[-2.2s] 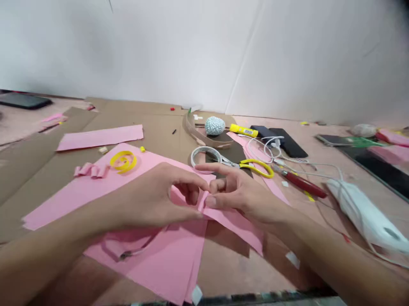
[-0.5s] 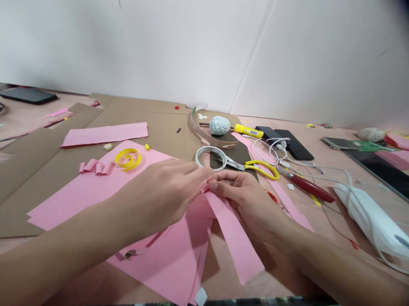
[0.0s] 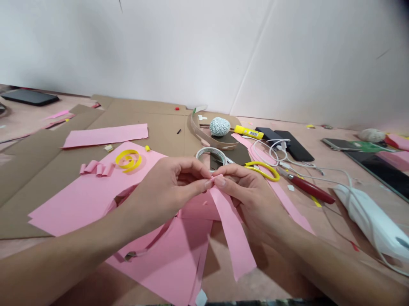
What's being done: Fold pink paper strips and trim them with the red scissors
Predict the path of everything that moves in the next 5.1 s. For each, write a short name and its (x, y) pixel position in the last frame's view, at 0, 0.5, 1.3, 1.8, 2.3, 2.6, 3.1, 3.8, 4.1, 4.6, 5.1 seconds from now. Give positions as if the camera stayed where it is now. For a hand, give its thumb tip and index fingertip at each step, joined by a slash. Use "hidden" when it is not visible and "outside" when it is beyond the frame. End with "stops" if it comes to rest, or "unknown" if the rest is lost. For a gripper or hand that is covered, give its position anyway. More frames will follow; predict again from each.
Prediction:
pink paper strip (rolled up): (229, 219) (223, 223) (241, 221) (235, 228) (229, 226) (230, 209) (214, 211) (213, 202) (213, 200) (212, 193) (210, 190)
left hand: (217, 182)/(216, 183) (213, 181)/(215, 182) (216, 205)/(225, 190) (205, 214)/(203, 215) (198, 206)/(205, 207) (217, 182)/(215, 184) (212, 183)/(215, 186) (215, 180)/(215, 180) (213, 176)/(218, 178) stops
right hand: (215, 178)/(213, 176) (212, 179)/(209, 177) (215, 190)/(206, 161) (209, 213)/(197, 169) (200, 203)/(199, 199) (214, 180)/(216, 177) (213, 176)/(211, 180) (213, 178)/(210, 179) (213, 181)/(212, 176) (215, 178)/(211, 175) (215, 178)/(214, 175)

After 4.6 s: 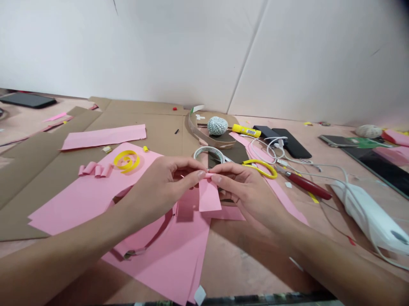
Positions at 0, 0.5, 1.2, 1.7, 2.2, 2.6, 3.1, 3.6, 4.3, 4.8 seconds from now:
pink paper strip (rolled up): (209, 191) (206, 188) (208, 182) (208, 179) stops
left hand: (208, 172)/(213, 177) (207, 173)/(212, 177) (210, 176)/(214, 176) (208, 178)/(214, 176) (208, 177)/(214, 173) (206, 180)/(214, 175) (205, 179)/(215, 180) (209, 182)/(213, 176) (213, 178)/(211, 181) (211, 175)/(212, 180)
right hand: (211, 176)/(208, 174) (211, 176)/(210, 174) (211, 175)/(211, 175) (211, 177)/(210, 175) (209, 180)/(211, 176) (210, 178)/(209, 176) (209, 178)/(208, 178) (209, 184)/(206, 174) (206, 187)/(209, 181) (207, 187)/(208, 176)

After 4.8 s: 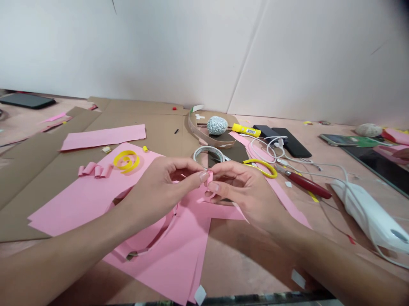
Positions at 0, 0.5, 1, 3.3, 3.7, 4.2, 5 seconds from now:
pink paper strip (rolled up): (209, 178) (199, 174) (160, 136) (154, 247) (167, 229) (194, 236) (211, 254)
scissors with red and yellow handles: (246, 163) (246, 163) (246, 163) (239, 170) (249, 162) (260, 249) (252, 280)
left hand: (211, 175)/(212, 180) (202, 171)/(206, 175) (163, 142)/(170, 138) (159, 249)/(161, 247) (166, 235)/(168, 223) (194, 244)/(189, 239) (212, 260)/(217, 257)
right hand: (207, 187)/(208, 176) (205, 187)/(207, 181) (203, 191)/(201, 195) (255, 186)/(258, 180) (265, 170)/(267, 169) outside/(245, 234) outside/(230, 300)

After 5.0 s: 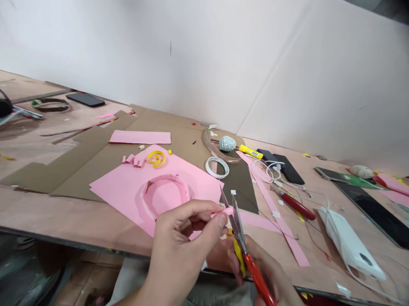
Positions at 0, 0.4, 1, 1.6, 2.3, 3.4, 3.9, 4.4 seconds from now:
pink paper strip (rolled up): (224, 212) (224, 211) (229, 216) (226, 214) (221, 210) (203, 219) (179, 224) (150, 267)
scissors with red and yellow handles: (243, 248) (242, 247) (249, 257) (247, 253) (254, 237) (264, 199) (259, 198) (254, 199)
left hand: (225, 214)/(227, 214) (222, 212)/(227, 212) (229, 218)/(233, 218) (229, 215)/(232, 215) (223, 209)/(224, 209) (206, 219)/(208, 223) (176, 224)/(185, 240) (146, 270)/(158, 260)
right hand: (243, 298)/(227, 259) (264, 304)/(223, 246) outside/(229, 250) outside/(229, 262) (247, 268)/(238, 259) (263, 206)/(267, 204) (262, 209)/(265, 205) (241, 228)/(241, 230)

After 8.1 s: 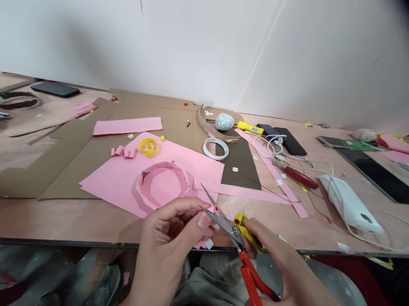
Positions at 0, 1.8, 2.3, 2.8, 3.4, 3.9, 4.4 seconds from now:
pink paper strip (rolled up): (213, 211) hidden (176, 262) (167, 265) (172, 210) stops
scissors with red and yellow handles: (240, 242) (260, 185) stops
right hand: (237, 285)/(233, 230) (266, 198)/(263, 194) (182, 280)/(166, 262) (171, 277)/(160, 270) (181, 210)/(172, 210) (183, 210)/(175, 210) (183, 209)/(175, 211)

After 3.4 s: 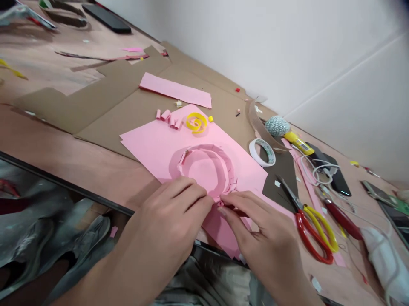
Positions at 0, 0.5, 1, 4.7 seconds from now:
long flat pink paper strip: (279, 207) (279, 207) (279, 207) (294, 181)
left hand: (200, 208)/(214, 208) (198, 204)/(213, 205) (205, 203)/(217, 201) (314, 70)/(287, 58)
right hand: (227, 206)/(219, 202) (228, 206)/(220, 203) (227, 205)/(220, 205) (334, 240)/(355, 262)

